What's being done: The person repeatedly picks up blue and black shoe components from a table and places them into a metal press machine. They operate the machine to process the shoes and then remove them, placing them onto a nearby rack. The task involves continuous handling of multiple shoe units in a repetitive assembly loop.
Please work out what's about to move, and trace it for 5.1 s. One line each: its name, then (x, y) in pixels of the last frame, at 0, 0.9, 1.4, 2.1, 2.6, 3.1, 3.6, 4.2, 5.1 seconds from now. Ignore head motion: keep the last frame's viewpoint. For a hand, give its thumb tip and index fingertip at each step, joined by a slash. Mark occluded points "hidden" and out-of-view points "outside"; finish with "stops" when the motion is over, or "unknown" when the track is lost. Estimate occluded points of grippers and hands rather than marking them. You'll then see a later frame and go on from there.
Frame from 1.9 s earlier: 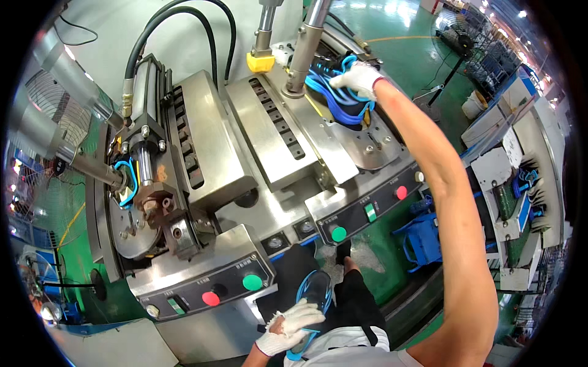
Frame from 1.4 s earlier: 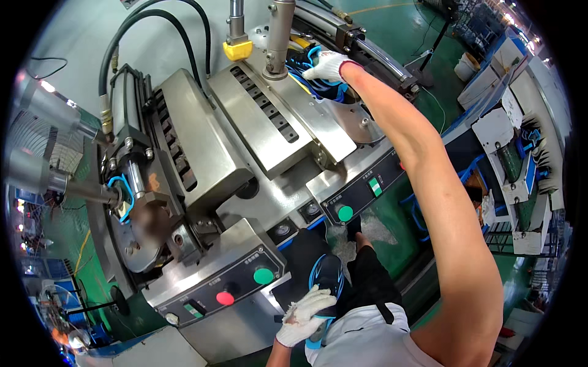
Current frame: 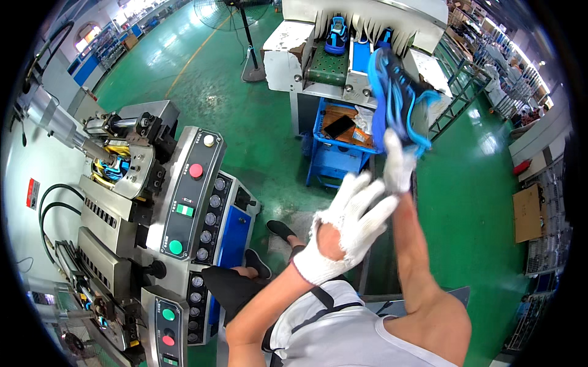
blue and black sneaker: (397, 101) (296, 177) (240, 219) stops
blue and black sneaker: (91, 305) (91, 305) (91, 305) (91, 305) (115, 307) (94, 312) outside outside outside
blue and black sneaker: hidden outside outside outside (213, 304) (235, 287) (119, 303) (113, 278) (118, 290)
left hand: (375, 227)/(390, 199) outside outside outside (109, 294)/(95, 297) (93, 316)/(81, 317) outside outside outside
right hand: (391, 132)/(398, 125) (344, 151)/(347, 148) (273, 215)/(269, 197) outside (230, 315)/(217, 298) (261, 302)/(243, 283) (125, 305)/(124, 300) (111, 283)/(109, 270) (111, 295)/(110, 285)

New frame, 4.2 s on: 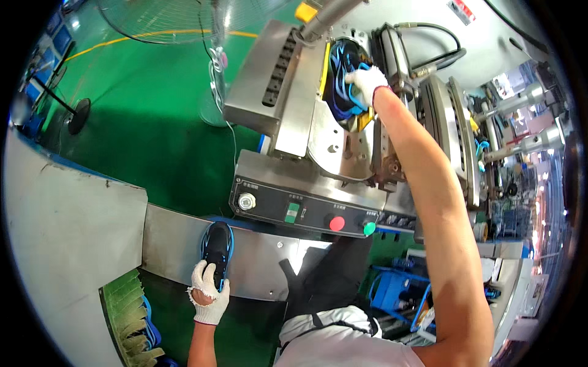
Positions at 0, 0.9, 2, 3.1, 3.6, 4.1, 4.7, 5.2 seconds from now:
blue and black sneaker: (217, 255) (215, 253) (350, 298) (477, 303) (482, 297) (487, 292) stops
blue and black sneaker: (347, 81) (340, 89) (433, 108) stops
blue and black sneaker: outside outside outside outside outside outside outside (244, 335)
left hand: (224, 283)/(211, 266) (224, 280)/(210, 263) (348, 289)/(348, 285) (378, 307)/(391, 295) (356, 296)/(359, 285) (163, 360)/(157, 361) outside (222, 327)/(215, 324)
right hand: (346, 78)/(356, 77) (339, 78)/(343, 75) (349, 334)/(355, 289) (479, 296)/(472, 306) (473, 291)/(468, 291) (391, 257)/(391, 243) (373, 247)/(372, 228) (338, 300)/(335, 276)

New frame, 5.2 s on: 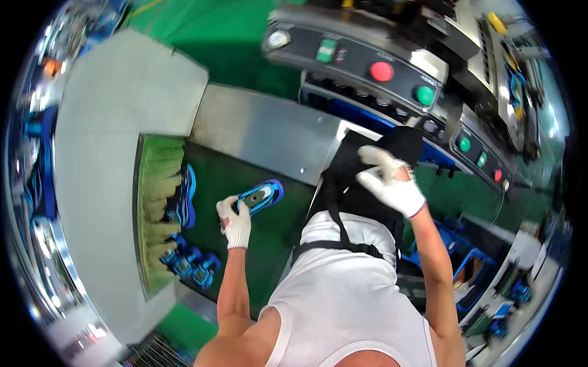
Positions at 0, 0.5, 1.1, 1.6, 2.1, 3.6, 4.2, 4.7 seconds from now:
blue and black sneaker: (516, 92) (516, 92) (509, 84) (546, 112) (443, 174) (465, 220) (481, 329) (480, 323)
blue and black sneaker: (254, 199) (427, 141) (445, 214) (458, 220) (539, 134) (530, 83) stops
left hand: (243, 203)/(237, 199) (438, 191)/(460, 173) (512, 72)/(510, 58) (539, 81)/(542, 72) (410, 177)/(429, 185) (405, 180)/(418, 180) (448, 339)/(460, 349) (413, 245)/(426, 241)
right hand: (361, 178)/(363, 151) (408, 190)/(420, 164) (425, 235)/(420, 240) (441, 239)/(437, 249) (532, 151)/(528, 151) (432, 183)/(456, 172) (454, 318)/(456, 321) (485, 318)/(474, 331)

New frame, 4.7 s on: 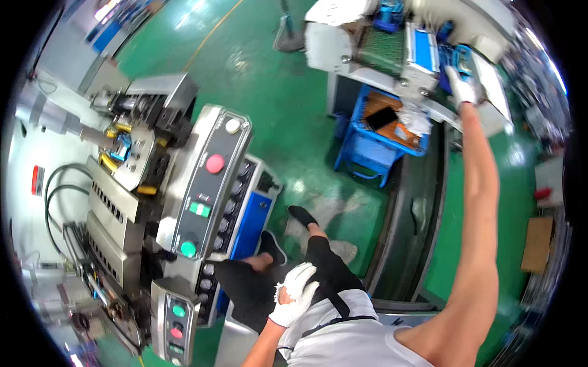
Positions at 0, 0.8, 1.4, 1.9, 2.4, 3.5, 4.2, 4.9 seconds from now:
blue and black sneaker: (458, 66) (447, 96) (335, 260) stops
blue and black sneaker: (102, 291) (102, 291) (102, 291) (102, 291) (128, 281) (233, 366) (229, 362) (217, 348)
blue and black sneaker: hidden outside outside (208, 349) (237, 284) (116, 282) (125, 278) (109, 298)
left hand: (318, 285)/(315, 269) outside outside (203, 349)/(186, 335) (124, 267)/(113, 275) (257, 366)/outside (245, 358)/(236, 365) (223, 346)/(216, 347)
right hand: (451, 68)/(470, 75) (297, 225)/(292, 203) (241, 291)/(230, 279) (229, 328)/(222, 324) (276, 300)/(261, 269) (109, 281)/(109, 276) (121, 286)/(118, 268) (233, 340)/(216, 310)

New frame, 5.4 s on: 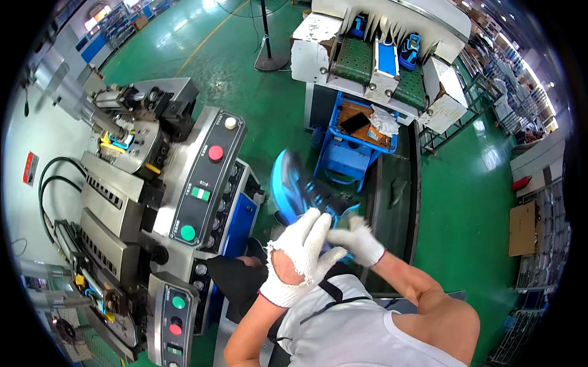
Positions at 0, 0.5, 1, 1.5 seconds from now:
blue and black sneaker: (308, 197) (365, 55) hidden hidden
left hand: (335, 250)/(321, 217) (291, 269)/(274, 251) (257, 311)/(244, 309) outside
right hand: (325, 232)/(332, 213) (357, 44)/(361, 44) (338, 85)/(342, 81) (239, 243)/(232, 230)

